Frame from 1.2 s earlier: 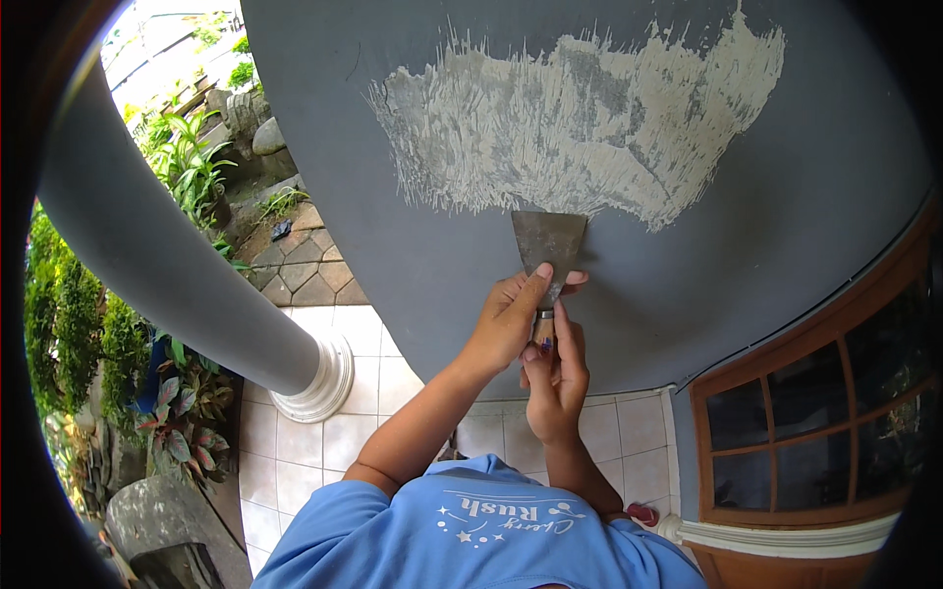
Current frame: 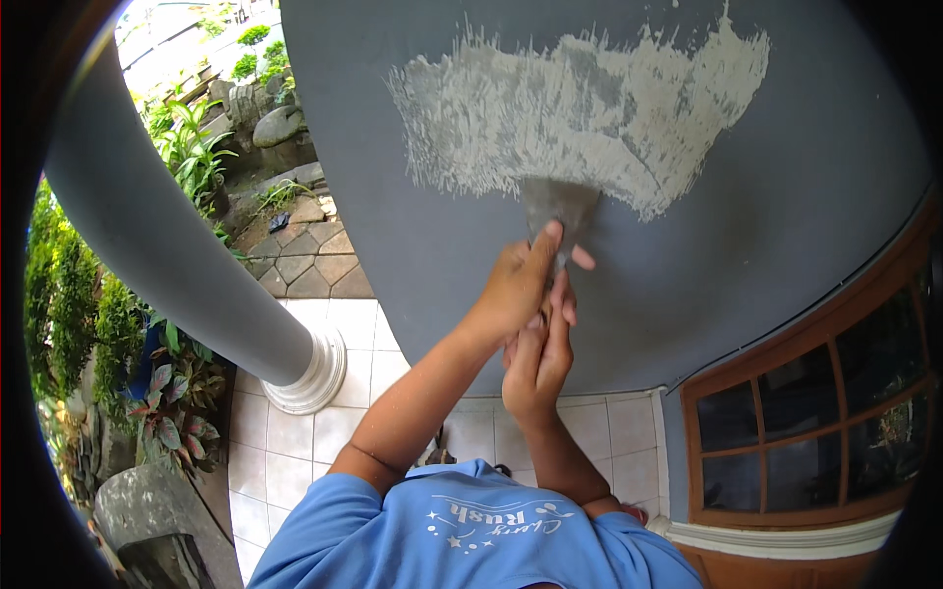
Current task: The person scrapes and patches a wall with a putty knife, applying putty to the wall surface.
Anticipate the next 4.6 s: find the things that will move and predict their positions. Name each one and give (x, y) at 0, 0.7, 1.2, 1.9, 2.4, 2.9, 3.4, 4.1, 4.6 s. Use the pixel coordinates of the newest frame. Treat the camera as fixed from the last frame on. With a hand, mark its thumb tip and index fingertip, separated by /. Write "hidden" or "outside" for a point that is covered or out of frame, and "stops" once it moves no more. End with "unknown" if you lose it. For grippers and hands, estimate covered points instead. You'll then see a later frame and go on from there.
metal putty knife with wooden handle: (557, 236) (554, 239) (557, 251) (555, 253) (565, 211) (564, 231) (555, 258) (558, 258) (550, 253)
left hand: (551, 215)/(579, 257) (548, 232)/(576, 277) (553, 238)/(575, 284) (556, 234)/(577, 282) (566, 203)/(589, 255) (557, 216)/(586, 270) (553, 240)/(582, 291) (555, 248)/(578, 296) (546, 244)/(566, 297)
right hand: (529, 316)/(543, 275) (526, 325)/(541, 291) (526, 327)/(542, 292) (534, 319)/(540, 288) (543, 308)/(553, 275) (530, 320)/(539, 290) (528, 336)/(539, 308) stops

